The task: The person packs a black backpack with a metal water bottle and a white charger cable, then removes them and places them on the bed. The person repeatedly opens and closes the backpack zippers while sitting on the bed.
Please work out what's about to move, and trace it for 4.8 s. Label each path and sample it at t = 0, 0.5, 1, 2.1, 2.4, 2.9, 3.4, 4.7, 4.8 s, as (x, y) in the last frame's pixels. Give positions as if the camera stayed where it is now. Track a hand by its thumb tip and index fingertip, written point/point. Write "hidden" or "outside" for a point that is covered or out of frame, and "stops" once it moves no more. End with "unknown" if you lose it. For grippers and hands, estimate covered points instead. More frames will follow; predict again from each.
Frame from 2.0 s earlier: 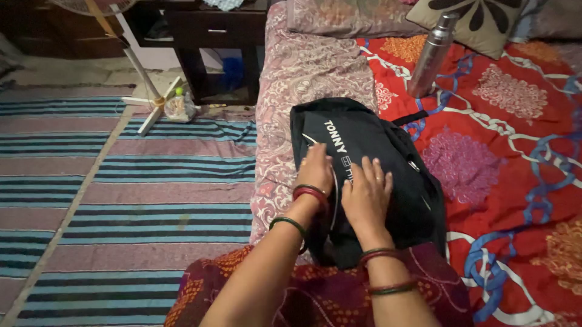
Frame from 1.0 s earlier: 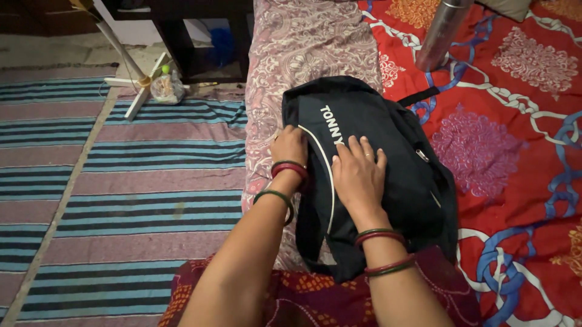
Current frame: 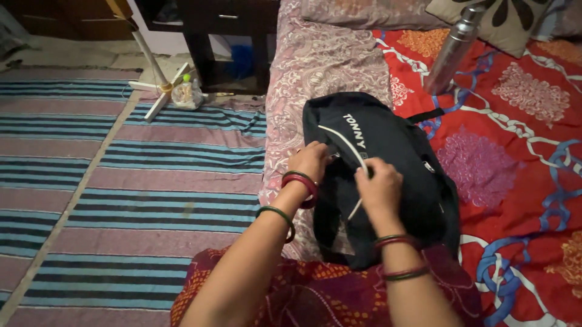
black backpack with white lettering: (380, 179) (378, 181) (380, 180) (378, 174) (372, 172) (366, 167) (372, 172) (371, 166) (370, 165)
left hand: (327, 158)/(323, 157) (335, 163)/(337, 159) (346, 190)/(350, 187) (383, 244)/(395, 193) (357, 196)/(376, 173) (345, 179)/(360, 159) (363, 174)/(355, 146) (342, 173)/(312, 170) (341, 171)/(306, 165)
right hand: (358, 168)/(365, 163) (366, 170)/(367, 163) (363, 166)/(369, 162) (420, 186)/(418, 196) (402, 183)/(402, 187) (390, 192)/(399, 186) (429, 186)/(439, 179) (422, 180)/(420, 193) (419, 181)/(417, 191)

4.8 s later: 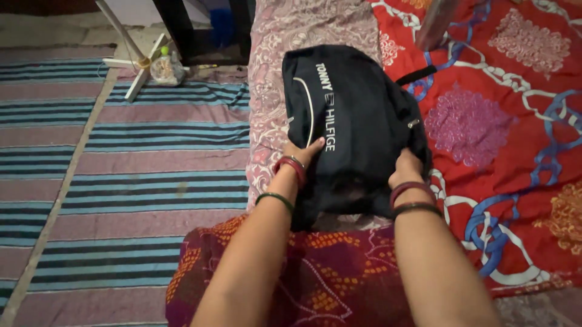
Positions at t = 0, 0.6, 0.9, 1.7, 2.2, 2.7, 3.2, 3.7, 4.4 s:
black backpack with white lettering: (355, 132) (369, 150) (396, 182) (407, 208) (389, 200) (388, 191) (387, 188) (391, 186) (389, 191)
left hand: (323, 140)/(288, 136) (320, 143)/(307, 141) (354, 170)/(328, 160) (351, 160)/(310, 149) (466, 243)/(463, 184) (463, 236)/(454, 178) (462, 236)/(452, 178) (464, 235)/(454, 183) (475, 203)/(473, 190)
right hand: (407, 146)/(405, 156) (442, 157)/(437, 164) (476, 198)/(467, 195) (544, 193)/(540, 190) (466, 159)/(452, 155) (453, 167)/(444, 157) (457, 167)/(459, 164) (492, 170)/(493, 167) (503, 184)/(506, 182)

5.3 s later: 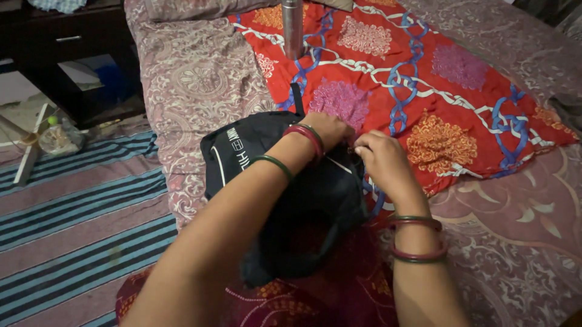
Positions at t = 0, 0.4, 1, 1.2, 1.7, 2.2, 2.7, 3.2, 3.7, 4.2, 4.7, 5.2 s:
black backpack with white lettering: (286, 183) (289, 184) (286, 189) (292, 184) (267, 191) (272, 182) (281, 180) (285, 179) (279, 188) (281, 188) (281, 187) (275, 190)
left hand: (344, 140)/(348, 143) (347, 137)/(349, 138) (215, 167)/(214, 161) (212, 172)/(213, 168) (237, 160)/(228, 150) (191, 176)/(199, 167) (231, 184)/(227, 182) (241, 180)/(235, 179) (220, 199)/(223, 201) (249, 215)/(245, 217) (242, 212)/(240, 216) (233, 204)/(235, 216)
right hand: (356, 149)/(357, 147) (358, 170)/(357, 166) (338, 161)/(338, 153) (274, 194)/(277, 179) (228, 231)/(240, 168) (273, 204)/(260, 164) (276, 201)/(266, 169) (272, 200)/(263, 170) (272, 200)/(264, 170) (270, 189)/(272, 169) (307, 220)/(311, 234) (329, 206)/(329, 217)

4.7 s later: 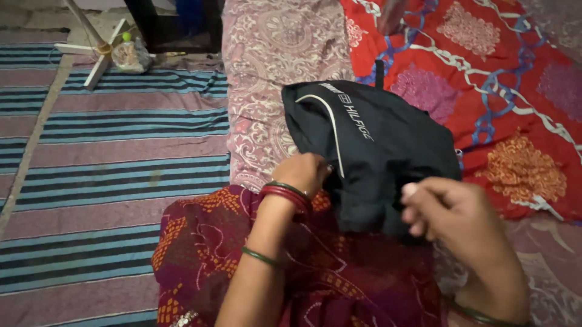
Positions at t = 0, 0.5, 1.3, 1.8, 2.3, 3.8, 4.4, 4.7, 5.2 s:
black backpack with white lettering: (373, 154) (370, 155) (379, 146) (374, 158) (374, 155) (386, 131) (381, 137) (381, 140) (382, 143)
left hand: (329, 168)/(322, 171) (326, 157)/(321, 169) (334, 156)/(327, 166) (329, 184)/(336, 176) (337, 194)/(336, 188) (373, 86)/(360, 76) (374, 90)/(362, 88) (374, 96)/(359, 94) (374, 97)/(364, 92)
right hand: (410, 190)/(407, 205) (433, 183)/(424, 196) (408, 168)/(425, 133) (382, 198)/(386, 199) (397, 191)/(402, 170) (395, 185)/(408, 163) (337, 155)/(340, 153) (352, 172)/(356, 173) (342, 156)/(342, 158)

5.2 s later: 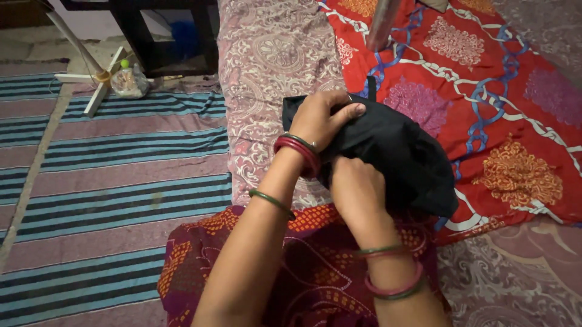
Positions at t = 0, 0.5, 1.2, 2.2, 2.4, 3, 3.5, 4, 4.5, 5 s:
black backpack with white lettering: (373, 153) (371, 151) (374, 148) (373, 148) (376, 146) (394, 152) (400, 151) (395, 149) (396, 146) (390, 154)
left hand: (362, 110)/(352, 106) (360, 107)/(348, 106) (361, 104)/(348, 101) (392, 174)/(385, 131) (371, 149)/(371, 121) (382, 124)/(367, 101) (387, 115)/(370, 94) (392, 104)/(392, 97) (380, 169)/(382, 153) (385, 168)/(390, 164)
right hand: (336, 167)/(336, 170) (338, 158)/(341, 164) (378, 178)/(379, 175) (436, 184)/(448, 176) (449, 177)/(462, 171) (513, 96)/(510, 101) (369, 180)/(392, 185) (386, 175)/(385, 176) (398, 168)/(403, 170) (401, 168)/(405, 172)

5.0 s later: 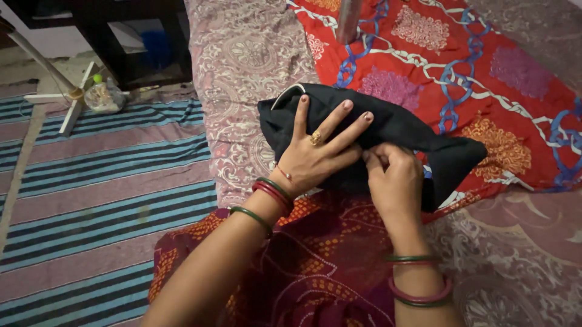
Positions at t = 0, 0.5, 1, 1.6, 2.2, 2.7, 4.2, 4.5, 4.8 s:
black backpack with white lettering: (355, 139) (359, 137) (361, 139) (364, 143) (356, 143) (341, 144) (311, 123) stops
left hand: (351, 153)/(356, 148) (352, 150)/(361, 134) (372, 155)/(369, 150) (370, 167)/(374, 154) (362, 176)/(361, 172) (348, 189)/(351, 184) (339, 42)/(333, 15) (327, 25)/outside (325, 38)/(319, 11)
right hand: (367, 151)/(372, 155) (375, 150)/(379, 151) (389, 157)/(396, 154) (415, 160)/(421, 167) (403, 158)/(411, 150) (410, 148)/(419, 119) (343, 30)/(342, 15) outside outside

